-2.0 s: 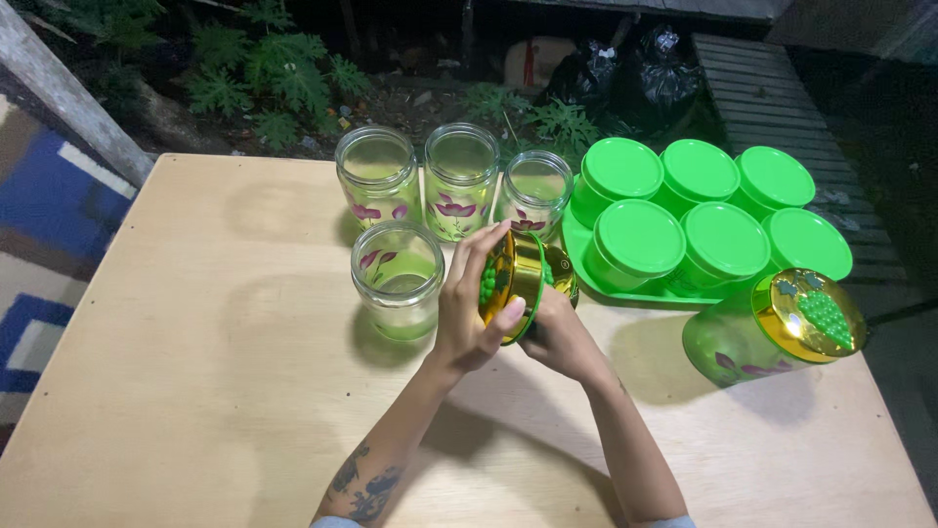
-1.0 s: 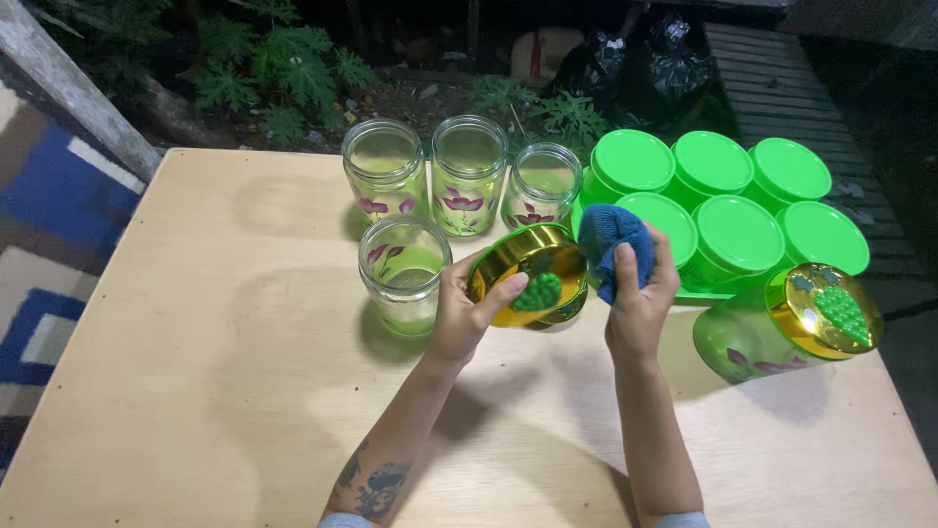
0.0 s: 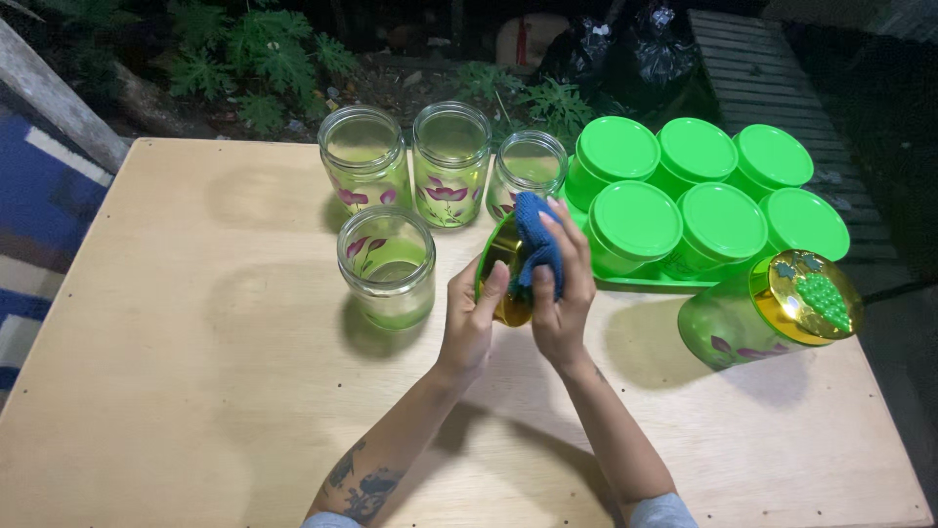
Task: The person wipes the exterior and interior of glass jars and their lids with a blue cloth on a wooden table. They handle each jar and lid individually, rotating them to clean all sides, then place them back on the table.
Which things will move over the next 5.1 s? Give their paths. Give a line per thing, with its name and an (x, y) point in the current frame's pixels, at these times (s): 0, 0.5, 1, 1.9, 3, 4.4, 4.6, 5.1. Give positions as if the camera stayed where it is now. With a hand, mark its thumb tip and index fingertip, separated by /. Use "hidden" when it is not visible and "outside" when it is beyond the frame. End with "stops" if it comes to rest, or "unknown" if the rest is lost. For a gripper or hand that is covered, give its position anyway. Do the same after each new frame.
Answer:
gold lid with green grape ornament: (509, 273) (506, 269) (494, 263) (513, 287) (501, 242) (504, 253) (489, 260) (527, 267)
blue cloth: (538, 243) (554, 258) (517, 270) (550, 271) (489, 282) (497, 288) (522, 266) (585, 246)
left hand: (501, 264)/(524, 253) (470, 254)/(495, 234) (461, 262)/(491, 246) (518, 301)/(528, 281) (437, 265)/(494, 252) (441, 258)/(466, 264) (426, 255)/(449, 243) (462, 255)/(478, 226)
right hand: (540, 265)/(543, 223) (553, 272)/(559, 226) (511, 294)/(512, 258) (551, 279)/(550, 251) (478, 312)/(475, 283) (483, 328)/(472, 295) (512, 300)/(509, 261) (594, 234)/(578, 219)

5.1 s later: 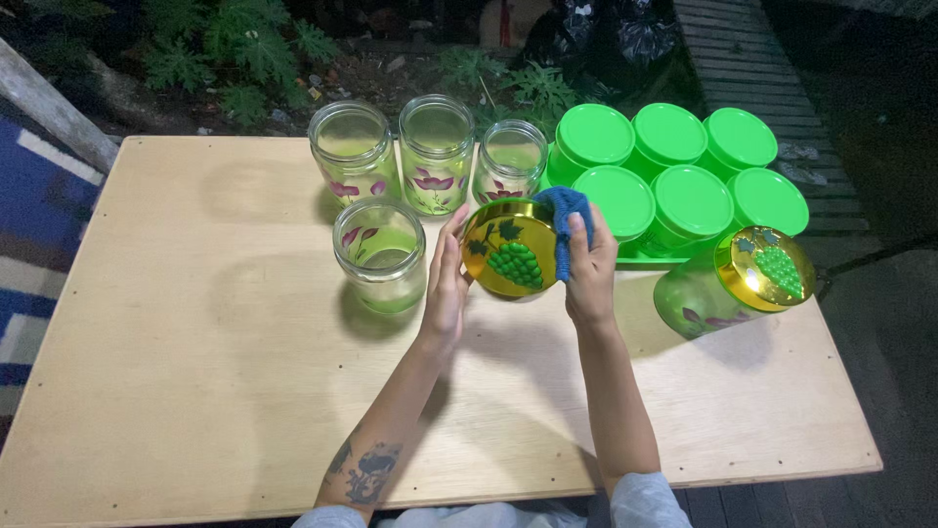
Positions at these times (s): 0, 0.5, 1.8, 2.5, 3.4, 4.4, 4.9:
gold lid with green grape ornament: (511, 249) (479, 250) (503, 276) (497, 316) (500, 285) (464, 270) (445, 279)
blue cloth: (566, 227) (513, 280) (513, 354) (538, 334) (527, 342) stops
green-tinted glass jar with purple flowers: (381, 258) (381, 258) (381, 258) (381, 258) (381, 258) (439, 307) (439, 314)
left hand: (449, 240)/(464, 211) (482, 279)/(460, 216) (528, 312)/(487, 226) (505, 360)/(501, 258) (405, 306)/(301, 213) (462, 338)/(417, 257) (438, 332)/(426, 258)
right hand: (575, 216)/(559, 202) (508, 279)/(499, 251) (502, 330)/(496, 306) (521, 351)/(523, 284) (523, 333)/(529, 241) (487, 322)/(494, 223) (480, 343)/(469, 225)

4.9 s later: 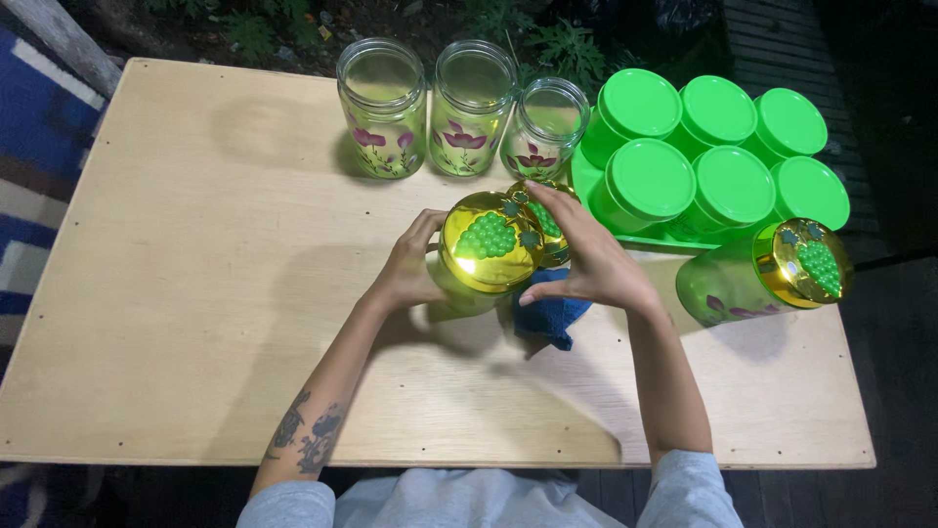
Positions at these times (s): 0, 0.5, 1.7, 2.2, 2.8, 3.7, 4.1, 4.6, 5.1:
gold lid with green grape ornament: (490, 241) (480, 250) (482, 255) (482, 244) (494, 242) (739, 245) (727, 238) (726, 239) (742, 267)
green-tinted glass jar with purple flowers: (472, 277) (467, 283) (469, 287) (467, 278) (474, 275) (737, 282) (716, 271) (706, 271) (697, 275)
left hand: (466, 296)/(460, 218) (467, 302)/(454, 218) (468, 304)/(452, 224) (464, 297)/(454, 219) (467, 306)/(458, 211) (722, 304)/(676, 221) (713, 288)/(662, 215) (715, 294)/(658, 217) (528, 224)/(467, 161)
right hand: (521, 310)/(521, 186) (515, 300)/(433, 229) (518, 305)/(422, 246) (457, 303)/(462, 192) (478, 302)/(515, 191) (673, 313)/(740, 289) (652, 302)/(717, 276) (661, 299)/(712, 283) (521, 259)/(532, 236)

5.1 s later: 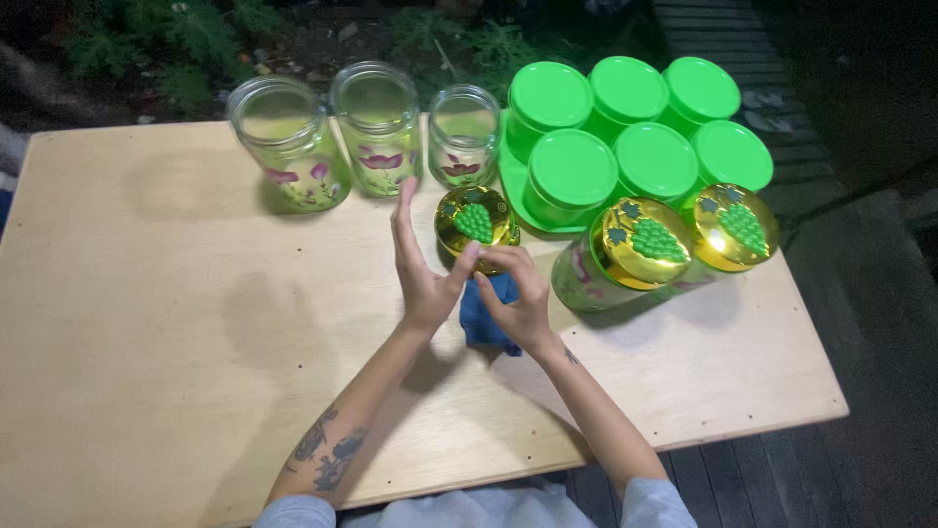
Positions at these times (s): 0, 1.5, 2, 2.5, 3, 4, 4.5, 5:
blue cloth: (487, 314) (519, 316) (536, 333) (507, 268) (450, 242) (445, 256) (342, 252) (417, 298)
green-tinted glass jar with purple flowers: (292, 145) (433, 272) (451, 288) (447, 292) (445, 304) (398, 341) (398, 341) (430, 311)
left hand: (477, 245)/(407, 187) (461, 311)/(396, 248) (477, 328)/(414, 260) (475, 329)/(417, 246) (478, 335)/(416, 246) (368, 354)/(351, 234) (324, 233)/(309, 216) (402, 292)/(401, 286)
right hand: (480, 277)/(486, 254) (501, 329)/(534, 305) (533, 331)/(538, 310) (519, 261)/(508, 236) (448, 253)/(428, 232) (424, 274)/(427, 231) (462, 315)/(480, 230) (487, 279)/(503, 224)

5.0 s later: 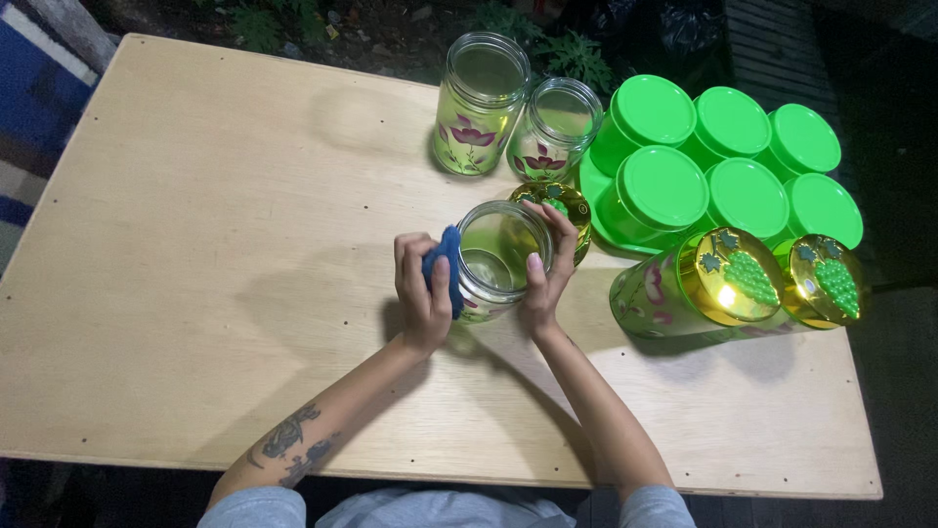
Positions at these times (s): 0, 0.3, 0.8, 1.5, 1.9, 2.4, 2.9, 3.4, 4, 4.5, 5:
blue cloth: (446, 270) (443, 257) (447, 266) (447, 226) (444, 259) (447, 243) (457, 238) (452, 227) (466, 248) (452, 254) (476, 307)
left hand: (441, 257)/(438, 252) (446, 240)/(435, 235) (446, 252)/(442, 250) (453, 204)/(450, 203) (429, 253)/(448, 217) (430, 217)/(463, 206) (463, 250)/(464, 209) (454, 197)/(485, 207) (485, 283)/(502, 246) (468, 282)/(462, 243) (497, 320)/(485, 286)
right hand: (528, 254)/(547, 204) (526, 257)/(544, 207) (525, 258)/(544, 208) (523, 263)/(538, 212) (524, 259)/(539, 211) (524, 259)/(536, 211) (522, 258)/(531, 220) (525, 259)/(536, 222) (535, 256)/(536, 219) (540, 250)/(535, 217) (546, 278)/(559, 243)

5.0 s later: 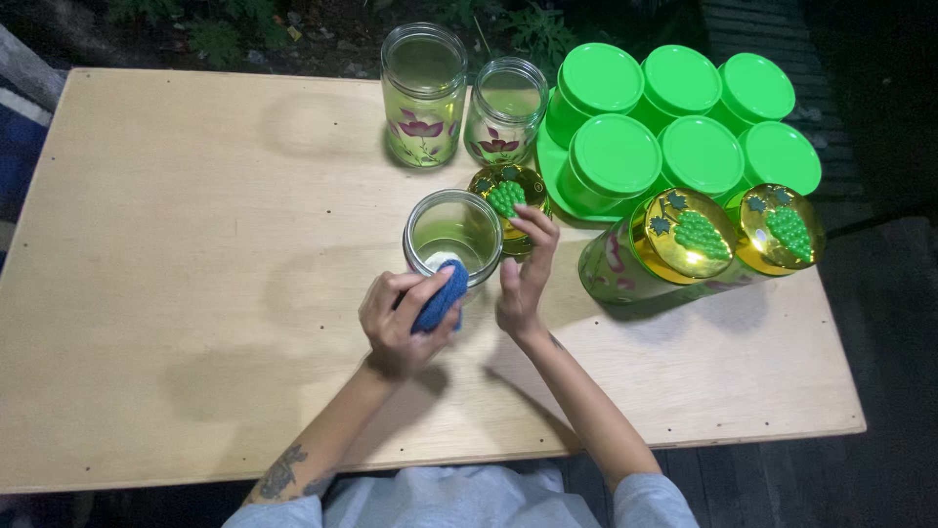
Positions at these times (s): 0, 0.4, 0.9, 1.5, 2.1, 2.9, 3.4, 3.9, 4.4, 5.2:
blue cloth: (438, 296) (567, 324) (533, 271) (493, 264) (487, 274) (516, 267) (451, 285) (493, 263) (547, 279) (569, 276)
green-tinted glass jar with purple flowers: (453, 245) (485, 255) (465, 267) (482, 283) (483, 287) (478, 287) (487, 280) (480, 289) (487, 296) (473, 264)
left hand: (460, 307)/(444, 275) (528, 311)/(511, 268) (408, 235)/(420, 259) (425, 273)/(444, 287) (430, 279)/(419, 267) (429, 272)/(432, 246) (412, 280)/(404, 234) (430, 289)/(421, 246) (476, 336)/(449, 257) (494, 309)/(468, 206)
right hand: (505, 261)/(516, 224) (581, 306)/(583, 292) (527, 256)/(544, 232) (475, 280)/(474, 244) (472, 290)/(473, 260) (505, 272)/(509, 248) (439, 311)/(424, 278) (481, 280)/(483, 248) (538, 276)/(543, 250) (574, 263)/(569, 236)

